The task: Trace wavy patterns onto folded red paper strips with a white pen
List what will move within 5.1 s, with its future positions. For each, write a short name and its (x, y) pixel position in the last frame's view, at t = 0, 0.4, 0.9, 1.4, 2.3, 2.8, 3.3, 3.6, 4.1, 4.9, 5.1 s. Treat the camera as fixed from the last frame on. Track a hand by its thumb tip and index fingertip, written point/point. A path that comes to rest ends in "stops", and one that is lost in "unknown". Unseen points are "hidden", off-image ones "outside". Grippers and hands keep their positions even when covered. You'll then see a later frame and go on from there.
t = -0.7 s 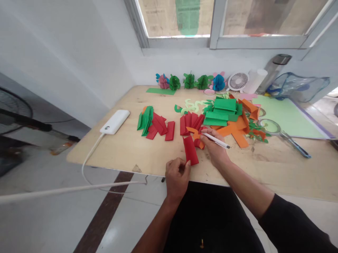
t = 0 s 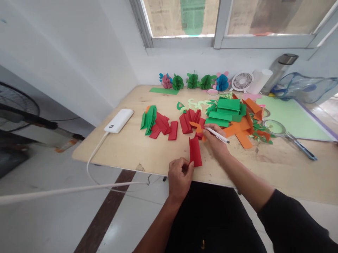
white pen: (218, 136) (224, 151) (207, 179) (208, 178) (212, 180) (214, 180) (213, 181) (214, 181) (214, 180) (211, 181) (211, 181)
folded red paper strip: (195, 151) (196, 153) (197, 155) (197, 155) (198, 153) (199, 154) stops
orange wavy paper template: (199, 130) (210, 144) stops
left hand: (191, 162)/(189, 171) (192, 163)/(189, 172) (195, 163)/(193, 167) (195, 163)/(197, 165) (197, 166)/(196, 163) (197, 166)/(197, 164) (198, 167)/(197, 164) (195, 166)/(196, 165) (194, 168)/(196, 168) (197, 154)/(194, 158) (196, 153)/(193, 155)
right hand: (203, 130)/(204, 128) (216, 143)/(216, 138) (199, 169)/(193, 160) (197, 167)/(195, 161) (201, 167)/(196, 163) stops

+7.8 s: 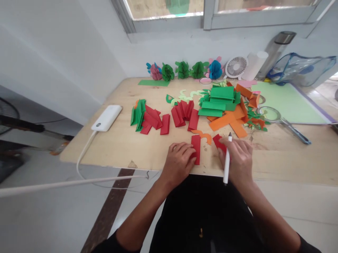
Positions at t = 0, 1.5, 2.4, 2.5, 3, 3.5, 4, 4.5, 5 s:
white pen: (228, 160) (233, 158) (223, 168) (220, 166) (213, 165) (209, 170) (212, 179) (209, 174) (204, 173)
orange wavy paper template: (203, 135) (205, 132) (202, 148) (201, 148) (196, 150) (194, 153) (194, 155) stops
left hand: (193, 157)/(195, 155) (193, 131)/(193, 133) (191, 160)/(194, 160) (192, 161)/(194, 161) (190, 165)/(195, 164) (189, 164)/(194, 159) (189, 164)/(193, 161) (189, 164)/(192, 157) (189, 164)/(192, 160)
right hand: (221, 147)/(219, 143) (224, 147)/(223, 141) (207, 152)/(208, 150) (206, 151)/(206, 149) (202, 152)/(201, 149) (198, 157)/(197, 155) (203, 166)/(199, 165) (201, 163)/(198, 159) (197, 162)/(194, 157)

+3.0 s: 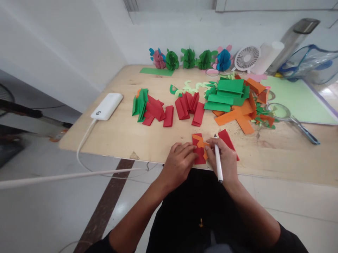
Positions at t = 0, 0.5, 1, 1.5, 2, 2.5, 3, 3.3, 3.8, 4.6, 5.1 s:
white pen: (218, 160) (214, 166) (216, 174) (213, 169) (209, 168) stops
left hand: (194, 159)/(199, 158) (193, 159)/(198, 153) (193, 158)/(197, 156) (193, 158)/(196, 151) (193, 158)/(196, 155) (194, 156)/(195, 148) stops
right hand: (207, 147)/(206, 144) (203, 152)/(202, 149) (208, 161)/(203, 159) (206, 158)/(203, 154) (201, 157)/(199, 152) stops

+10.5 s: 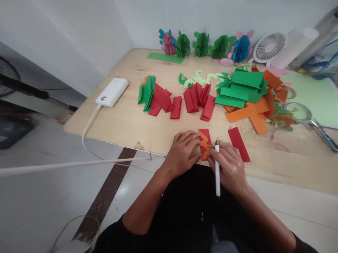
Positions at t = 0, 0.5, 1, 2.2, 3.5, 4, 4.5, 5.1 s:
white pen: (217, 169) (217, 173) (216, 173) (226, 137) (222, 131) (221, 131) (222, 133) (228, 142)
right hand: (211, 156)/(206, 152) (211, 158)/(205, 157) (211, 159)/(204, 156) (206, 131)/(206, 131) (202, 128)/(203, 130) (202, 128)/(202, 130) (203, 130)/(203, 131) (208, 136)/(208, 137)

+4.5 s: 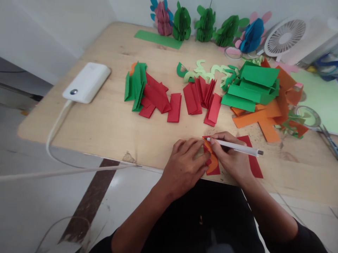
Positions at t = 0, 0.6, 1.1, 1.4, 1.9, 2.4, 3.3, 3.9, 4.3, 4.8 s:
white pen: (234, 146) (241, 157) (245, 164) (245, 165) (245, 170) (245, 171) (248, 172) (251, 179) (252, 184) (253, 190)
right hand: (211, 140)/(210, 141) (217, 148)/(216, 149) (220, 153)/(221, 154) (221, 153)/(221, 154) (223, 157)/(221, 157) (222, 159)/(221, 160) (223, 161)/(223, 161) (226, 166)/(226, 166) (227, 169)/(226, 170) (228, 173)/(227, 174)

